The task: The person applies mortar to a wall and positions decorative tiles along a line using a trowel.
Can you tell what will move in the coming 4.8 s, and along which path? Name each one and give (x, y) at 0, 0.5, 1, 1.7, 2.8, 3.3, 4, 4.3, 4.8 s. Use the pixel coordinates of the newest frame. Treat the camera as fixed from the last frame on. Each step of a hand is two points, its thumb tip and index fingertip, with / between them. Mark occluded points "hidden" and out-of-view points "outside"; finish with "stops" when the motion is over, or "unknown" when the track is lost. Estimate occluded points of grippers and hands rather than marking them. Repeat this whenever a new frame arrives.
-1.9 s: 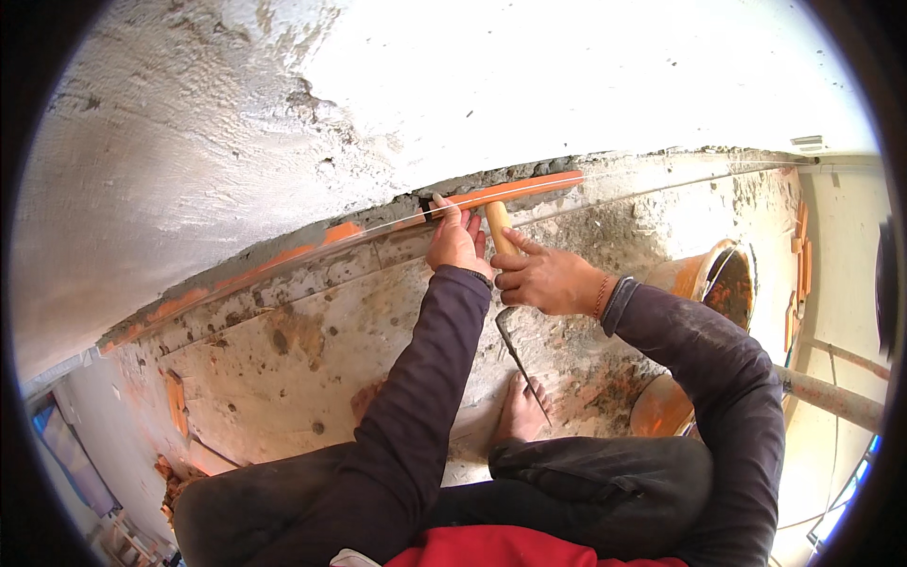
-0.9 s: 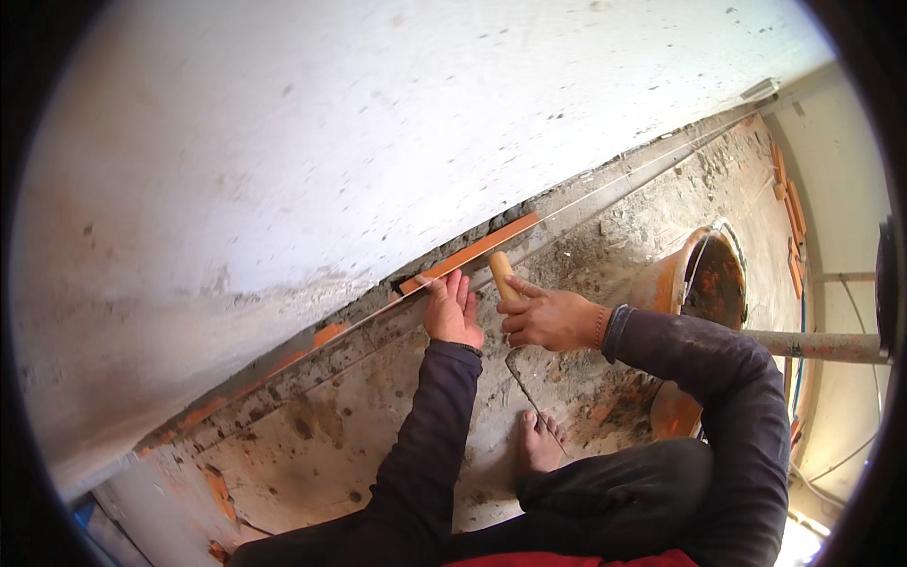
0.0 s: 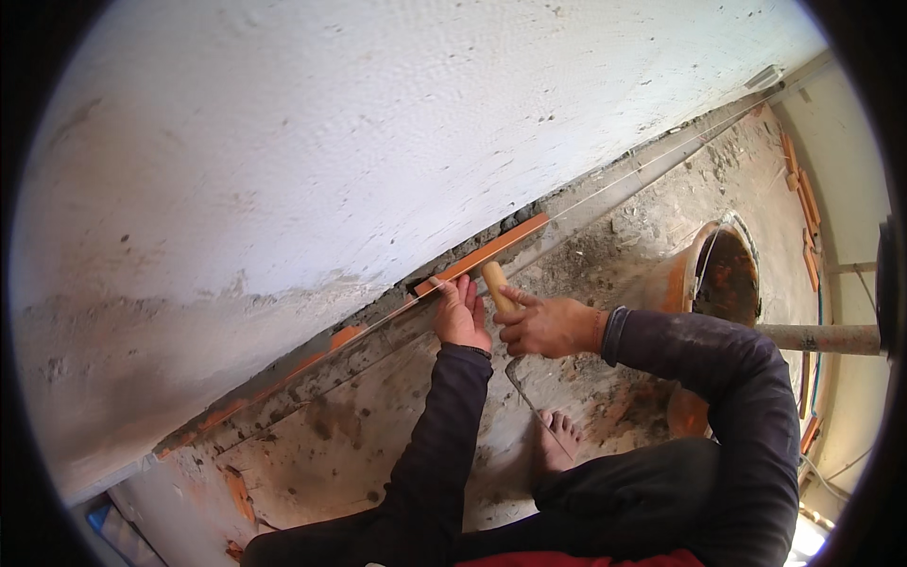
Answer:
metal trowel with wooden handle: (512, 367) (527, 358) (541, 342) (488, 364) (534, 320) (540, 305) (529, 285) (540, 273) (548, 273)
left hand: (435, 279)/(453, 277) (438, 288)/(461, 292) (389, 492)/(379, 480) (441, 508)/(431, 516) (435, 504)/(425, 518) (432, 505)/(422, 516) (430, 505)/(419, 522) stops
right hand: (529, 346)/(519, 349) (556, 362)/(553, 355) (571, 372)/(584, 363) (506, 348)/(520, 369) (558, 301)/(571, 321) (557, 290)/(571, 283) (541, 264)/(554, 256) (555, 254)/(567, 247) (571, 260)/(578, 252)

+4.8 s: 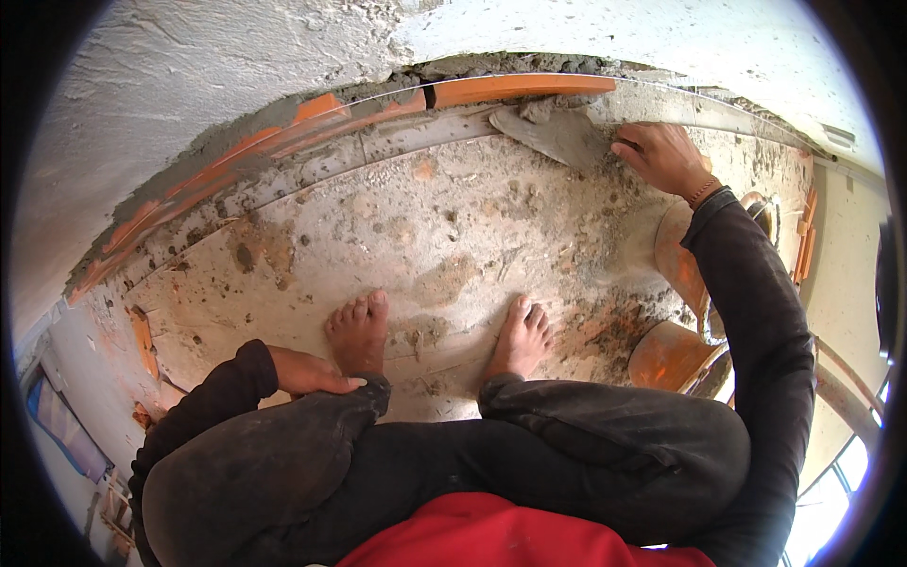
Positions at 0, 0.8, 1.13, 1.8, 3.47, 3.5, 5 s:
metal trowel with wooden handle: (584, 146) (582, 133) (549, 164) (540, 149) (555, 155) (554, 155) (582, 150)
right hand: (619, 144)/(625, 141) (612, 132)/(621, 127) (588, 167)/(599, 157) (590, 150)/(597, 147) (591, 141)/(600, 158) (592, 142)/(602, 159) (607, 185)/(623, 191)

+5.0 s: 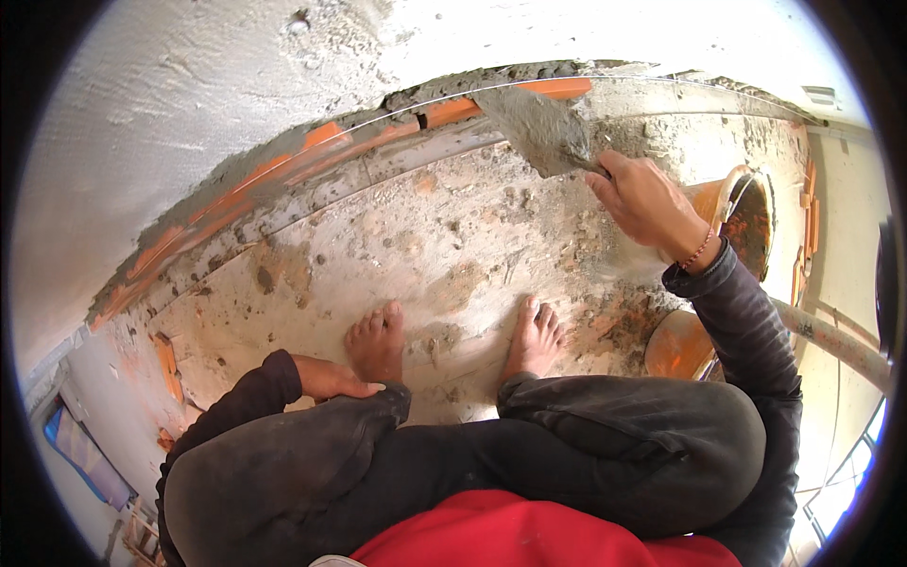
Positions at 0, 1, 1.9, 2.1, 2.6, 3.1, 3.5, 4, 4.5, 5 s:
metal trowel with wooden handle: (564, 150) (598, 179) (568, 156) (538, 154) (526, 175) (592, 150) (526, 174) (582, 185) (565, 170) (554, 166)
left hand: (378, 390)/(364, 408) (361, 379)/(352, 402) (361, 384)/(353, 403) (362, 384)/(355, 402) (361, 383)/(357, 400) (364, 384)/(357, 402) (368, 387)/(360, 404) (387, 379)/(363, 399) (396, 367)/(372, 388) (395, 368)/(371, 389)
right hand: (591, 179)/(609, 183) (574, 184)/(568, 197) (492, 204)/(490, 195) (473, 201)/(473, 204) (481, 206)/(478, 218) (541, 162)/(534, 178) (470, 206)/(466, 221) (603, 219)/(601, 232) (599, 155)/(614, 158) (584, 142)/(590, 142)

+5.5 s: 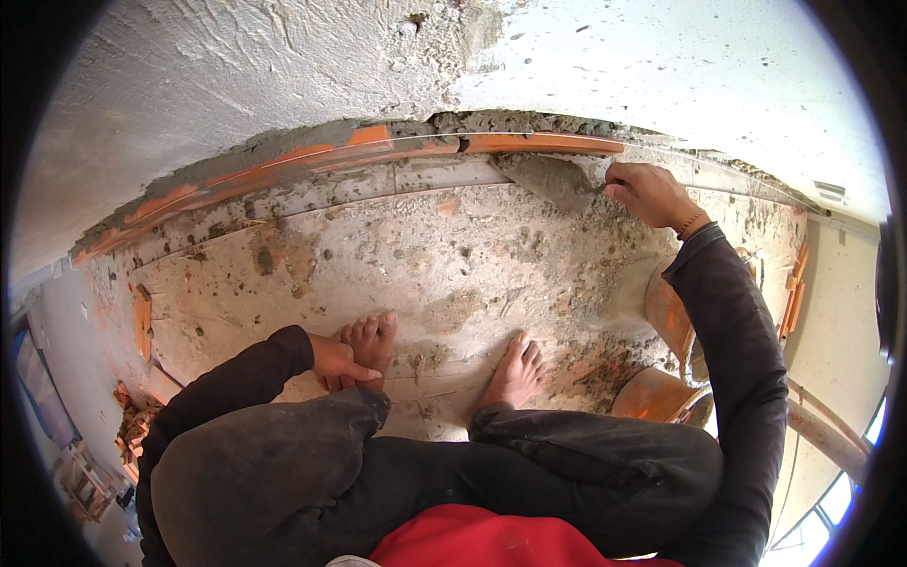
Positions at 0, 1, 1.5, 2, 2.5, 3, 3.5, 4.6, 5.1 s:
metal trowel with wooden handle: (578, 189) (609, 209) (603, 191) (618, 199) (636, 200) (623, 212) (607, 205) (505, 216) (526, 194)
right hand: (611, 189)/(615, 186) (644, 217)/(646, 209) (628, 235)/(638, 227) (643, 237)/(654, 235) (654, 235)/(664, 235) (646, 254)/(656, 253) (630, 247)/(642, 247) (525, 251)/(537, 257) (553, 237)/(567, 238)

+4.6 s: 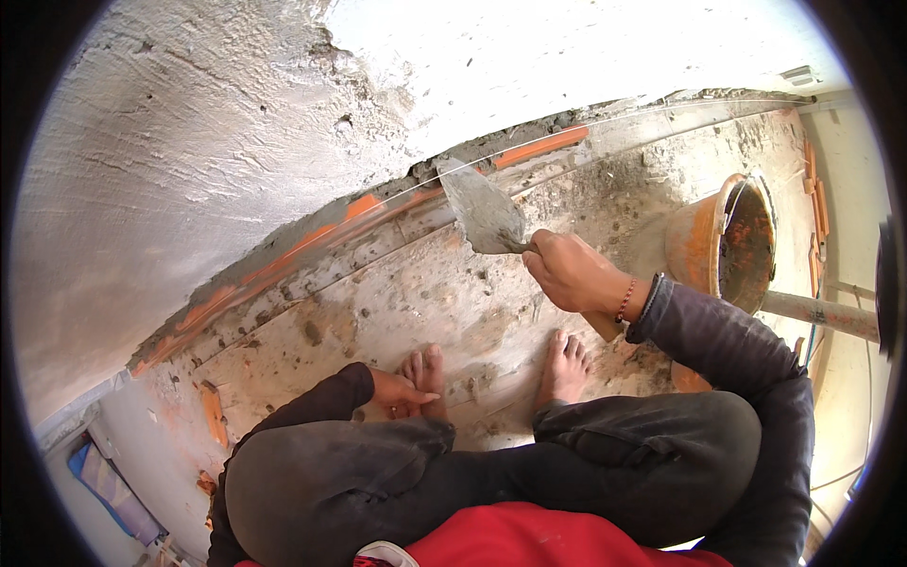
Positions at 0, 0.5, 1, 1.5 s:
metal trowel with wooden handle: (500, 232) (510, 207) (500, 202) (490, 213)
right hand: (526, 258)/(542, 259) (547, 237)/(561, 232) (541, 224)/(552, 217) (530, 231)/(539, 227)

